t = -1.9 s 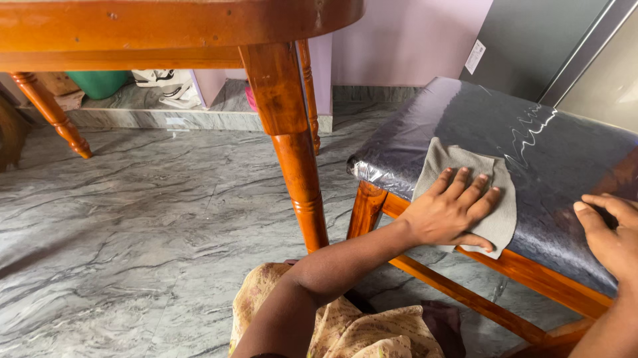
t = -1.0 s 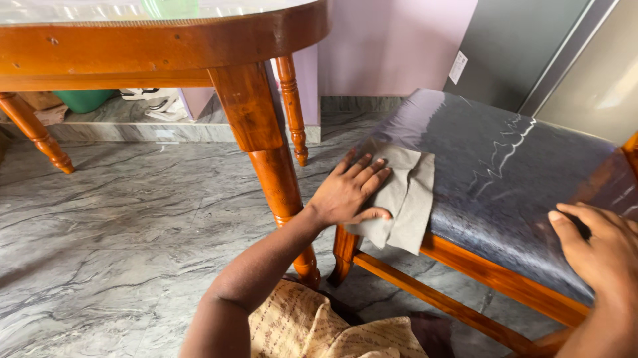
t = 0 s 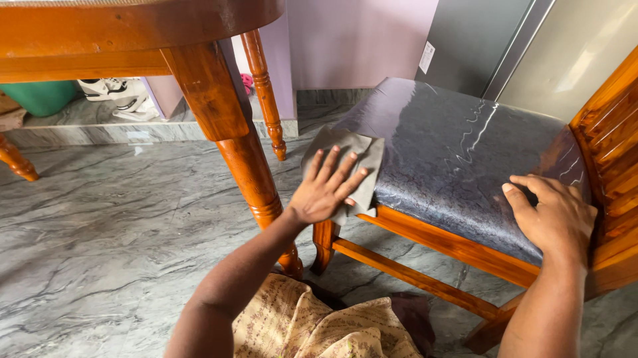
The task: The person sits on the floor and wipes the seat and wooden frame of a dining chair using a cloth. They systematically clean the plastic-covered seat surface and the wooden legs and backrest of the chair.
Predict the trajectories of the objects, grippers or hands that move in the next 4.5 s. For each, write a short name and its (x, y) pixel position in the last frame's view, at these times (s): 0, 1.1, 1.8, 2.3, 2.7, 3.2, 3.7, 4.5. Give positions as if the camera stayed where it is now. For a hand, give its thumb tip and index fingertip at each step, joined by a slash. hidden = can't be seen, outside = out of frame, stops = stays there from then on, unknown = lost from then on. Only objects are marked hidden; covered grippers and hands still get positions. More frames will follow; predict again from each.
grey cleaning cloth: (345, 171) (418, 195) (409, 192) (486, 195) (527, 232) (510, 236) (484, 242) (492, 237)
left hand: (356, 202)/(366, 168) (443, 228)/(449, 179) (398, 122)/(392, 120) (382, 129)/(377, 126) (380, 131)/(375, 133) (386, 131)/(384, 131) (388, 131)/(388, 132) (382, 134)/(384, 128)
right hand: (506, 189)/(515, 180) (506, 193)/(513, 184) (374, 166)/(395, 153) (471, 167)/(477, 151) (526, 199)/(545, 189) (501, 210)/(520, 196) (463, 233)/(498, 199) (472, 256)/(481, 215)

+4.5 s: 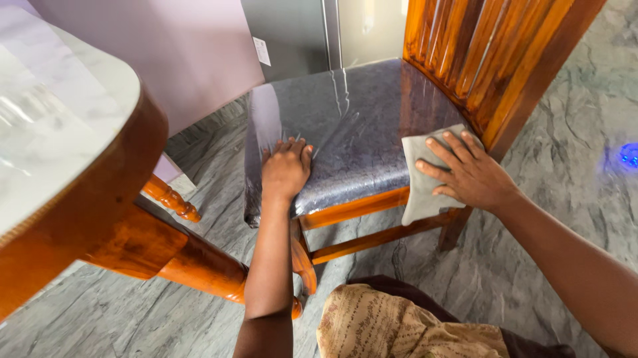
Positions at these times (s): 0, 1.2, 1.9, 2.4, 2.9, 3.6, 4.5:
grey cleaning cloth: (439, 172) (403, 134) (396, 99) (379, 94) (346, 111) (341, 108) (359, 81)
left hand: (308, 147)/(302, 140) (322, 111)/(313, 104) (315, 112)/(310, 111) (311, 118)/(308, 105) (306, 111)/(291, 100) (308, 113)/(298, 97) (301, 112)/(297, 105)
right hand: (435, 194)/(421, 161) (377, 113)/(372, 99) (388, 76)/(397, 68) (344, 87)/(355, 81) (335, 111)/(330, 110) (313, 124)/(305, 120) (335, 95)/(335, 83)

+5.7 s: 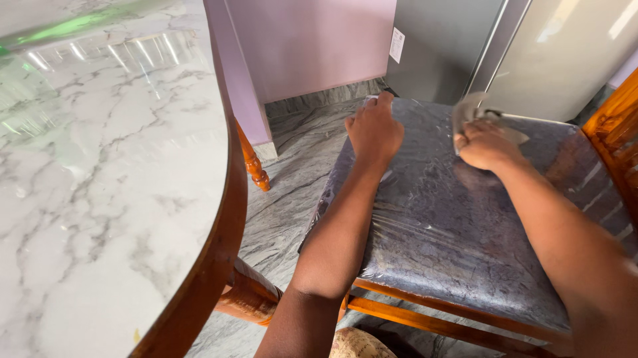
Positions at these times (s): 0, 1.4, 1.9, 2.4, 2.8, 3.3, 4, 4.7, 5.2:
grey cleaning cloth: (484, 124) (442, 141) (446, 151) (445, 120) (434, 151) (434, 160) (380, 130) (357, 153) (351, 198)
left hand: (385, 124)/(389, 100) (389, 136)/(383, 118) (393, 142)/(390, 132) (386, 108)/(396, 95) (418, 105)/(421, 124) (451, 166)/(463, 153) (408, 131)/(390, 113) (394, 154)/(365, 134) (399, 213)/(372, 178)
right hand: (457, 135)/(466, 122) (463, 141)/(460, 103) (476, 146)/(471, 124) (507, 112)/(491, 102) (519, 112)/(510, 104) (473, 139)/(467, 127) (470, 164)/(482, 140) (544, 230)/(555, 211) (547, 229)/(555, 209)

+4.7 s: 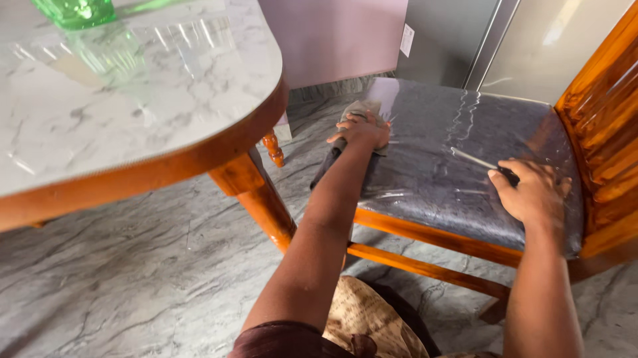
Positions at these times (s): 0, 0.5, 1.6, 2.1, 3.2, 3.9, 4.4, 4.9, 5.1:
grey cleaning cloth: (359, 123) (352, 148) (387, 108) (347, 139) (413, 204) (371, 134) (368, 179) (414, 201) (459, 198)
left hand: (387, 123)/(366, 110) (385, 158)/(368, 136) (410, 121)/(407, 105) (373, 120)/(348, 113) (446, 235)/(455, 203) (414, 141)/(401, 118) (403, 188)/(399, 164) (434, 179)/(426, 162) (474, 177)/(474, 162)
right hand: (491, 174)/(501, 163) (493, 174)/(502, 162) (493, 190)/(501, 175) (497, 173)/(504, 169) (510, 179)/(517, 171) stops

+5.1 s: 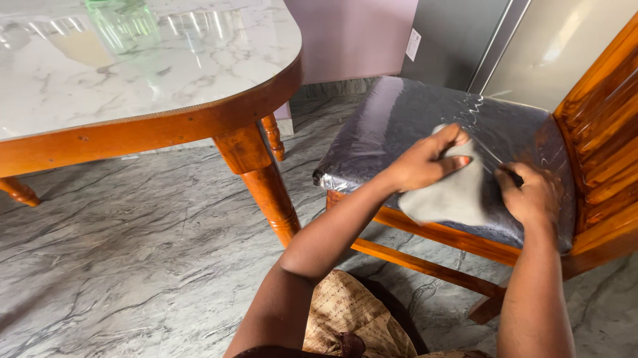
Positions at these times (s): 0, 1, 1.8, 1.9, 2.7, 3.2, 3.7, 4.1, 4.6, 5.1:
grey cleaning cloth: (451, 184) (427, 185) (413, 189) (433, 180) (411, 147) (409, 159) (404, 188) (403, 184) (351, 166) (347, 173)
left hand: (465, 164)/(466, 150) (438, 172)/(449, 152) (434, 178)/(445, 153) (434, 172)/(447, 146) (411, 135)/(403, 127) (419, 177)/(413, 150) (410, 215)/(408, 186) (443, 203)/(439, 169) (386, 154)/(371, 134) (376, 168)/(368, 144)
right hand: (499, 173)/(505, 167) (471, 209)/(475, 174) (447, 207)/(441, 200) (489, 174)/(483, 169) (519, 157)/(517, 154) (515, 163)/(514, 159) (513, 165)/(513, 160) (518, 168)/(519, 165) (519, 167)/(518, 162) (508, 168)/(506, 161)

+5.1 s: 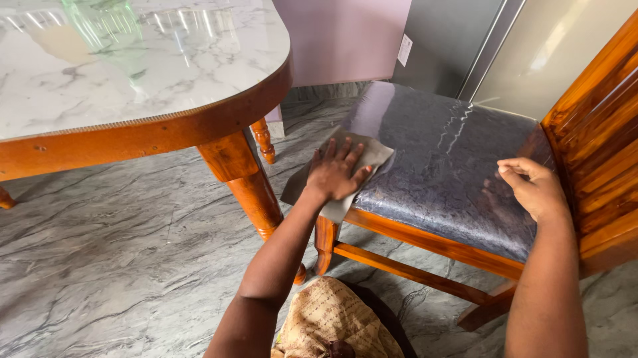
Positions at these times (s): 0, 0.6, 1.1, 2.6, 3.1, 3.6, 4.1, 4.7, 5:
grey cleaning cloth: (339, 173) (413, 196) (439, 198) (501, 183) (503, 233) (440, 214) (406, 217) (506, 283) (515, 249)
left hand: (369, 168)/(361, 143) (462, 221)/(450, 177) (439, 136)/(439, 122) (408, 143)/(407, 136) (410, 147)/(409, 141) (408, 153)/(407, 146) (402, 149)/(402, 143) stops
right hand: (501, 169)/(499, 163) (497, 172)/(497, 167) (414, 184)/(419, 179) (464, 166)/(489, 152) (459, 252)/(485, 203) (388, 236)/(412, 190) (374, 232)/(385, 205) (467, 286)/(502, 279) (464, 272)/(519, 249)

